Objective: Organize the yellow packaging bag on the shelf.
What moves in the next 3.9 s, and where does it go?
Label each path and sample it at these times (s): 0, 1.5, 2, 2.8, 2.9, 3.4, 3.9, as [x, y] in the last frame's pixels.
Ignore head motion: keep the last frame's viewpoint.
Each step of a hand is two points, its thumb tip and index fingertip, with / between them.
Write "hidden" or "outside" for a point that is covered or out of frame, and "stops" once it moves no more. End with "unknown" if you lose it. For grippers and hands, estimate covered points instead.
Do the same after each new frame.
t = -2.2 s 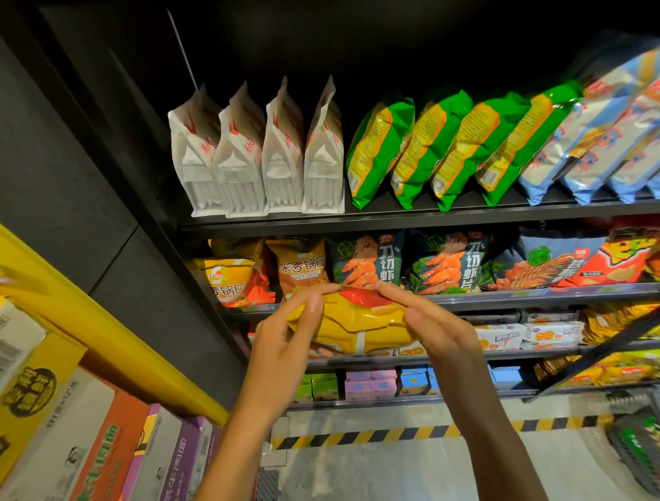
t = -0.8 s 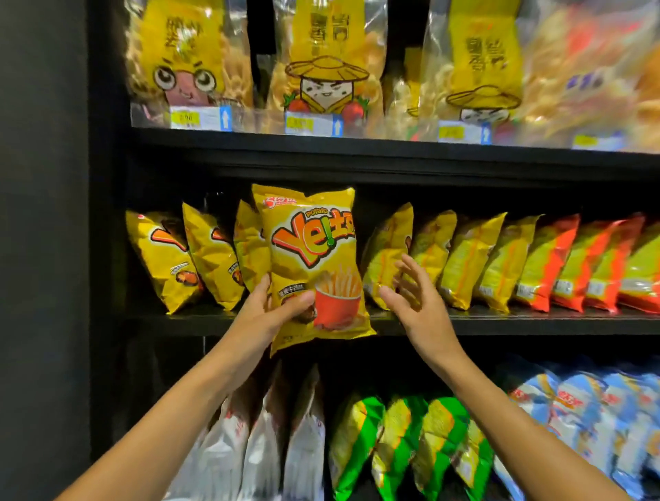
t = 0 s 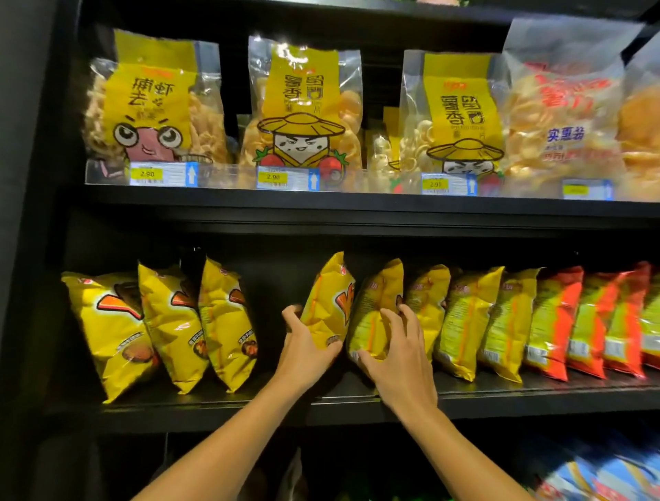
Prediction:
yellow Ye! potato snack bag: [329, 302] [333, 321] [333, 321] [333, 321] [333, 321] [333, 321] hidden
yellow Ye! potato snack bag: [228, 325] [228, 325] [222, 315] outside outside outside outside
left hand: [342, 341]/[305, 307] [175, 416]/[188, 384] [142, 426]/[147, 401] outside outside outside outside
right hand: [358, 346]/[386, 305] [331, 345]/[332, 323] [206, 360]/[250, 310] outside outside outside outside

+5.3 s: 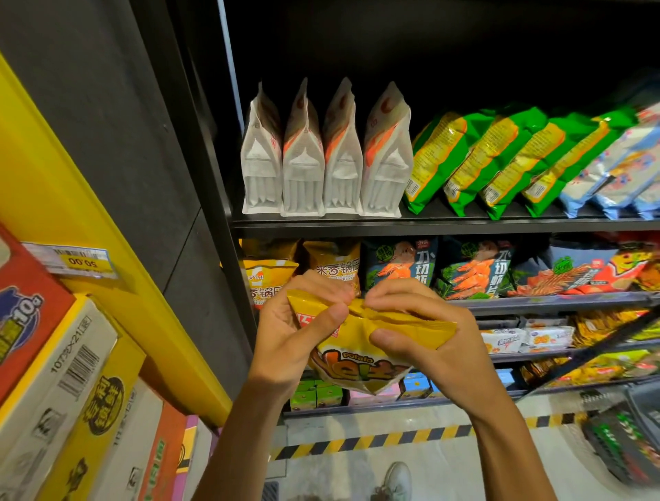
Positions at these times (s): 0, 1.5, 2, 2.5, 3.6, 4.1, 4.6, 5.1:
yellow Ye! potato snack bag: [363, 341] [379, 304] [370, 289] [324, 286] [365, 334] [376, 340] [374, 349] [395, 311]
left hand: [339, 292]/[338, 287] [306, 300]/[346, 287] [352, 328]/[323, 268] [284, 293]/[289, 281] [354, 357]/[341, 295] [362, 352]/[357, 303] [326, 312]/[345, 338] [354, 311]/[384, 292]
right hand: [373, 332]/[368, 309] [420, 287]/[403, 279] [393, 288]/[417, 258] [380, 300]/[357, 271] [389, 347]/[389, 297] [402, 325]/[398, 316] [434, 311]/[403, 309] [486, 285]/[434, 272]

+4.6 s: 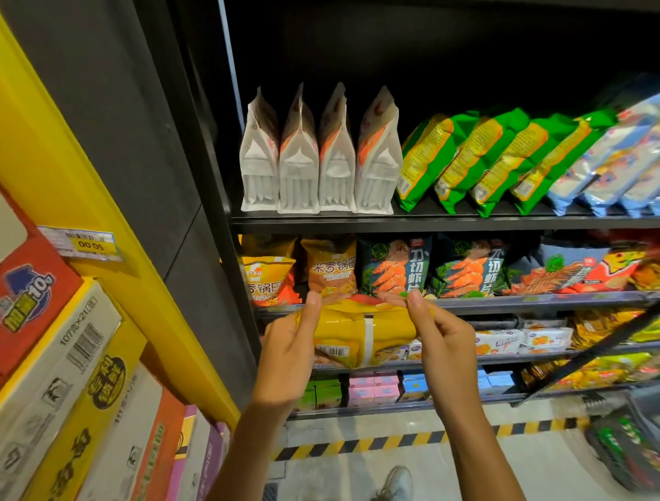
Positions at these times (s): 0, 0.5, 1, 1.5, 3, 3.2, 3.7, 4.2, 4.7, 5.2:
yellow Ye! potato snack bag: [359, 331] [377, 292] [427, 154] outside outside outside outside stops
left hand: [314, 295]/[335, 324] [336, 289]/[367, 276] [381, 205]/[348, 143] outside outside outside outside outside outside outside
right hand: [415, 295]/[387, 294] [461, 268]/[415, 259] [456, 216]/[488, 137] outside outside outside outside outside outside outside

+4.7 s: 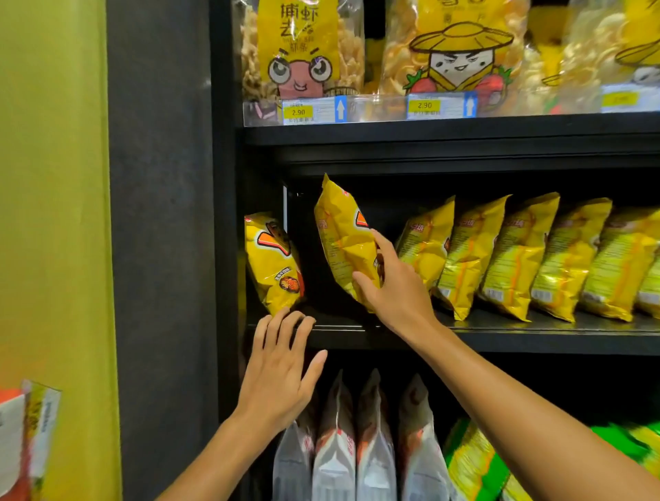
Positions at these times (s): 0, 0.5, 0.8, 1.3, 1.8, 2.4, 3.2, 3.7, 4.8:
yellow Ye! potato snack bag: [349, 243] [423, 318] [397, 439] outside outside outside outside outside outside
left hand: [320, 351]/[309, 325] [442, 413]/[395, 334] outside/[392, 443] outside outside outside outside outside outside
right hand: [353, 271]/[375, 226] [439, 422]/[482, 338] outside outside outside outside outside outside outside

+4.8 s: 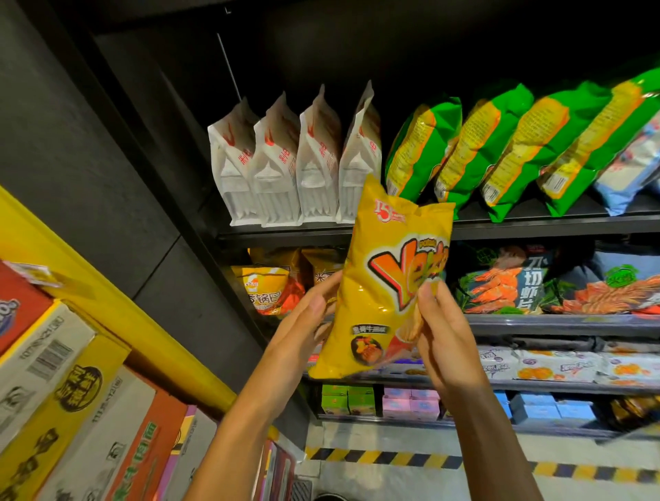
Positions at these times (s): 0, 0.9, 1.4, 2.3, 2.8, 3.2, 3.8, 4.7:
yellow Ye! potato snack bag: [384, 279] [340, 285] [369, 290] [363, 331] [343, 330] [332, 295] [253, 117] outside
left hand: [333, 299]/[345, 273] [315, 292]/[315, 274] [337, 323]/[336, 270] [328, 345]/[338, 299] [283, 310]/[319, 308] [276, 298]/[313, 280] [252, 220]/[188, 111] outside
right hand: [415, 289]/[404, 273] [370, 326]/[371, 287] [402, 312]/[414, 267] [396, 318]/[389, 307] [402, 309]/[370, 303] [406, 297]/[360, 300] [319, 177]/[329, 87] outside

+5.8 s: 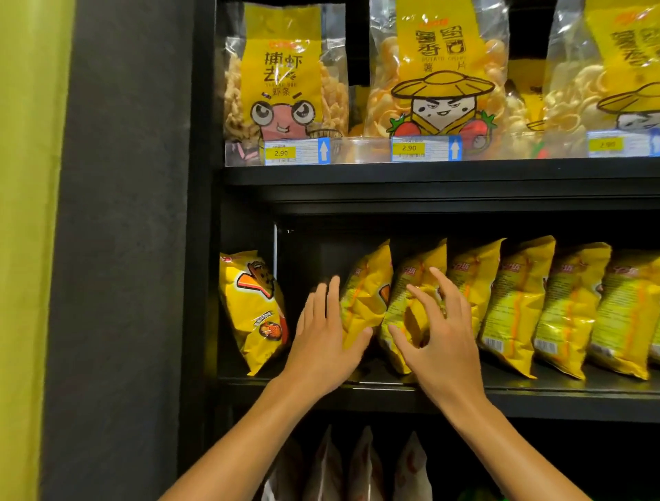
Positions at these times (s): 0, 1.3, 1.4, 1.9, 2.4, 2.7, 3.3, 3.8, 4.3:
yellow Ye! potato snack bag: [364, 300] [379, 358] stops
yellow Ye! potato snack bag: [255, 310] [339, 316] [368, 364] outside outside outside outside outside outside
left hand: [369, 325]/[335, 275] [238, 386]/[237, 338] [281, 437]/[286, 379] outside outside outside outside outside outside
right hand: [390, 327]/[410, 286] [331, 380]/[381, 286] [362, 453]/[418, 337] outside outside outside outside outside outside

